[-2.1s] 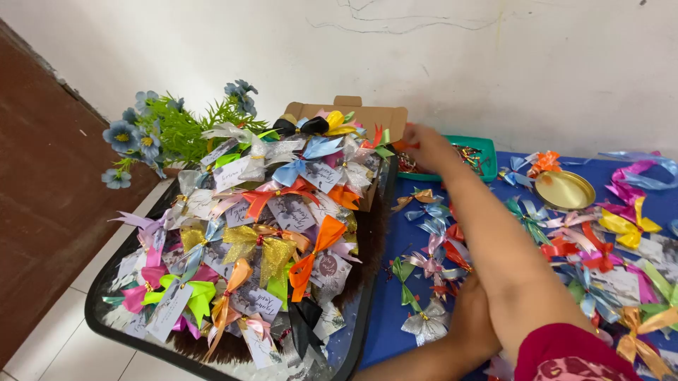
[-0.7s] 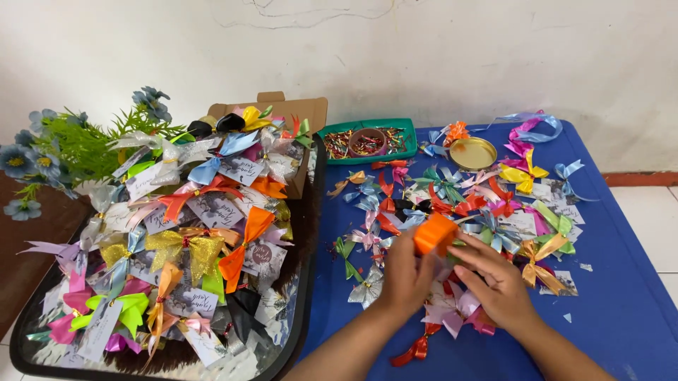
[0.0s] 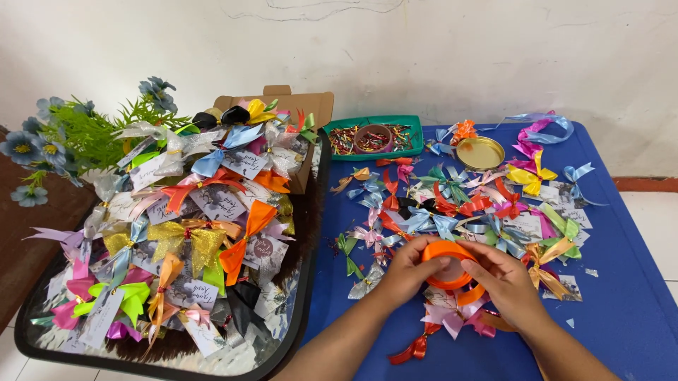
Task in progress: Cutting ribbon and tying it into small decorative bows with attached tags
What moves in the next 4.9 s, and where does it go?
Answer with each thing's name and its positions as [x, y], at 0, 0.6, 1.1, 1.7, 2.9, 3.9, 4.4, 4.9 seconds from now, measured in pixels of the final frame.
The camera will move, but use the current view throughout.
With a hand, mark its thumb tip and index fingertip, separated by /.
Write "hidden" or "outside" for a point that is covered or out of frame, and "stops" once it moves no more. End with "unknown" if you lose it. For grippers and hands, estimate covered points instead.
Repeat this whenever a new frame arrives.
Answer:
orange satin ribbon roll: [449, 265] [433, 246] [439, 251] [414, 239] [472, 250] [433, 250] [410, 251] [409, 253]
light blue ribbon bow: [498, 233] [498, 233] [498, 233] [498, 233] [498, 233] [498, 233] [511, 245] [546, 220]
left hand: [444, 261]/[448, 245] [427, 237]/[428, 233] [444, 263]/[440, 247] [417, 246]/[411, 234] [433, 280]/[439, 243] [442, 250]/[445, 261] [404, 225]/[412, 238] [400, 224]/[410, 237]
right hand: [465, 266]/[459, 242] [495, 251]/[486, 232] [528, 233]/[527, 218] [570, 218]/[571, 207] [577, 226]/[585, 215] [568, 232]/[572, 219] [516, 254]/[506, 233] [553, 227]/[559, 199]

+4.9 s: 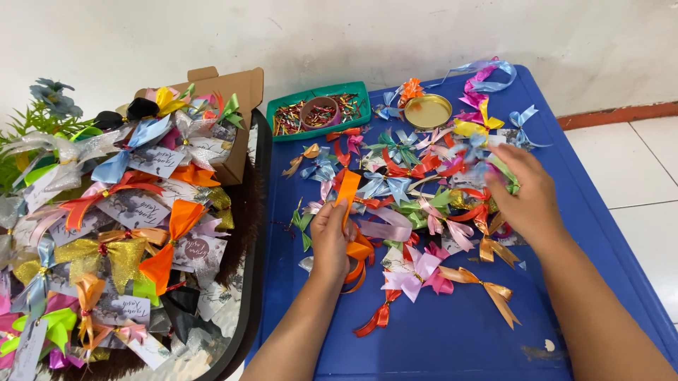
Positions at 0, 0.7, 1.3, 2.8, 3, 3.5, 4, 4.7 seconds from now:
orange satin ribbon roll: [355, 228] [354, 230] [352, 230] [420, 222] [433, 209] [430, 203] [428, 193] [371, 217]
purple-handled scissors: hidden hidden hidden [481, 182] [538, 144] [597, 129] [606, 122] [424, 220]
light blue ribbon bow: [477, 171] [465, 163] stops
peach-gold ribbon bow: [490, 239] [491, 223] [479, 231] hidden [471, 238] stops
left hand: [342, 200]/[354, 211] [345, 202]/[356, 212] [344, 201]/[356, 210] [410, 242]/[406, 248] [398, 234]/[400, 236] [377, 226]/[375, 232] [364, 218]/[366, 226] [365, 243]/[355, 242]
right hand: [487, 177]/[490, 148] [514, 229]/[504, 228] [506, 237]/[502, 230] [472, 207]/[466, 192] [521, 170]/[514, 159] [578, 144]/[568, 138] [584, 143]/[579, 134] [436, 226]/[424, 218]

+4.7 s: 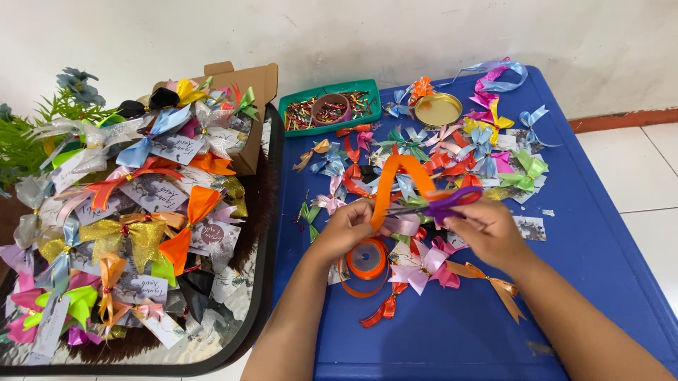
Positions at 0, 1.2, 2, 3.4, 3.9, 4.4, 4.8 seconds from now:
orange satin ribbon roll: [381, 206] [380, 196] [394, 191] [434, 217] [410, 228] [408, 227] [421, 239]
purple-handled scissors: [436, 205] [408, 205] stops
left hand: [374, 232]/[365, 231] [390, 213]/[390, 224] [365, 199]/[404, 201] [411, 244]/[418, 214] [411, 221]/[410, 217] [410, 228]/[405, 217] [426, 251]/[424, 237]
right hand: [445, 216]/[433, 209] [429, 221]/[430, 207] [459, 195]/[449, 188] [430, 221]/[429, 212] [421, 235]/[420, 228] [422, 231]/[420, 209] [429, 223]/[422, 196]

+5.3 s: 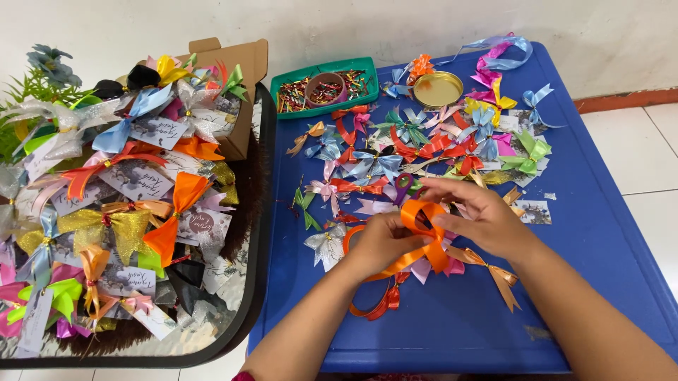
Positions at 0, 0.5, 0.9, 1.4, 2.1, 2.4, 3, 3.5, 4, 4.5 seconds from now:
orange satin ribbon roll: [424, 228] [439, 226] [440, 227] [449, 225] [417, 219] [434, 231] [433, 234] [408, 210] stops
left hand: [430, 243]/[431, 231] [431, 244]/[428, 237] [431, 241]/[430, 236] [425, 219]/[430, 205] [394, 205]/[402, 206] [427, 243]/[426, 232] [427, 240]/[425, 235] [406, 206]/[399, 204] [407, 208]/[396, 192] [410, 214]/[406, 198]
right hand: [429, 222]/[419, 183] [462, 197]/[447, 193] [462, 203]/[450, 199] [455, 193]/[454, 198] [452, 204]/[441, 193] [453, 201]/[445, 190] [456, 196]/[445, 178] [412, 228]/[414, 217] [421, 215]/[418, 202] [421, 220]/[433, 203]

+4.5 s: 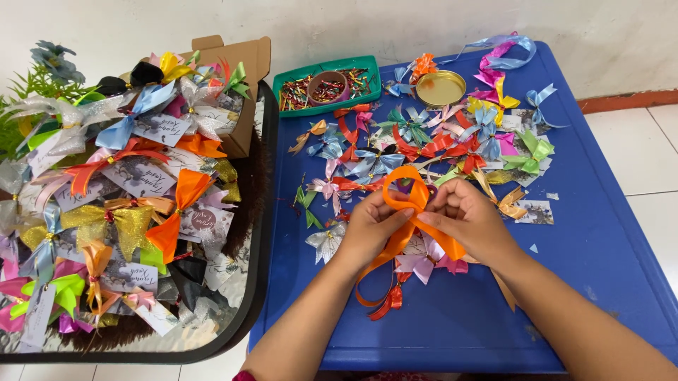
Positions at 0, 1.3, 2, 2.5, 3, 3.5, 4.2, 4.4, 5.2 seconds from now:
orange satin ribbon roll: [411, 212] [404, 211] [409, 215] [412, 223] [411, 225] [415, 227] [417, 220] [417, 221] [412, 213]
left hand: [412, 212]/[408, 197] [404, 211]/[403, 201] [410, 217]/[403, 190] [417, 229]/[411, 198] [414, 229]/[410, 201] [417, 234]/[413, 207] [411, 215]/[411, 197] [414, 216]/[412, 200] [406, 206]/[402, 196]
right hand: [424, 218]/[436, 202] [425, 217]/[416, 223] [422, 217]/[419, 203] [425, 212]/[418, 201] [418, 218]/[411, 210] [418, 227]/[417, 202] [424, 219]/[426, 195] [424, 218]/[426, 195] [423, 224]/[425, 186]

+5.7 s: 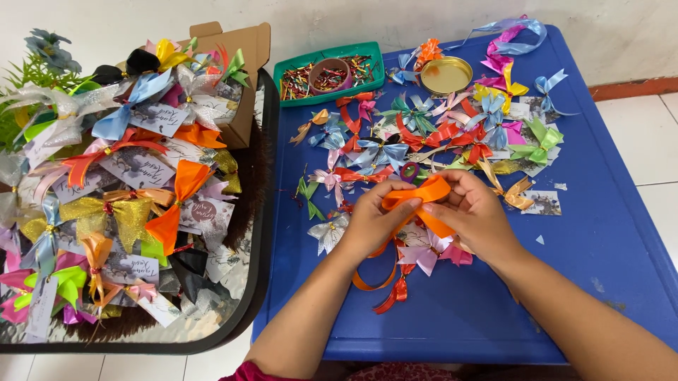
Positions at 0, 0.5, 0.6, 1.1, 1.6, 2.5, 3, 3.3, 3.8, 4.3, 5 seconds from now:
orange satin ribbon roll: [418, 201] [429, 193] [418, 185] [424, 177] [415, 168] [421, 203] [409, 186] [415, 186] [434, 183] [465, 177] [456, 149]
left hand: [416, 202]/[414, 187] [410, 203]/[411, 194] [404, 199]/[405, 191] [396, 187]/[397, 187] [381, 182]/[385, 185] [400, 212]/[397, 224] [407, 208]/[416, 211] [414, 200]/[416, 206] [414, 201]/[411, 210] [405, 204]/[403, 204] [390, 191]/[392, 191]
right hand: [427, 212]/[435, 176] [435, 202]/[441, 171] [429, 201]/[438, 172] [477, 163]/[484, 156] [490, 158]/[470, 152] [526, 214]/[519, 221] [453, 187]/[444, 189] [433, 200]/[430, 194] [545, 136]/[540, 131] [615, 111]/[631, 102] [617, 101]/[638, 76]

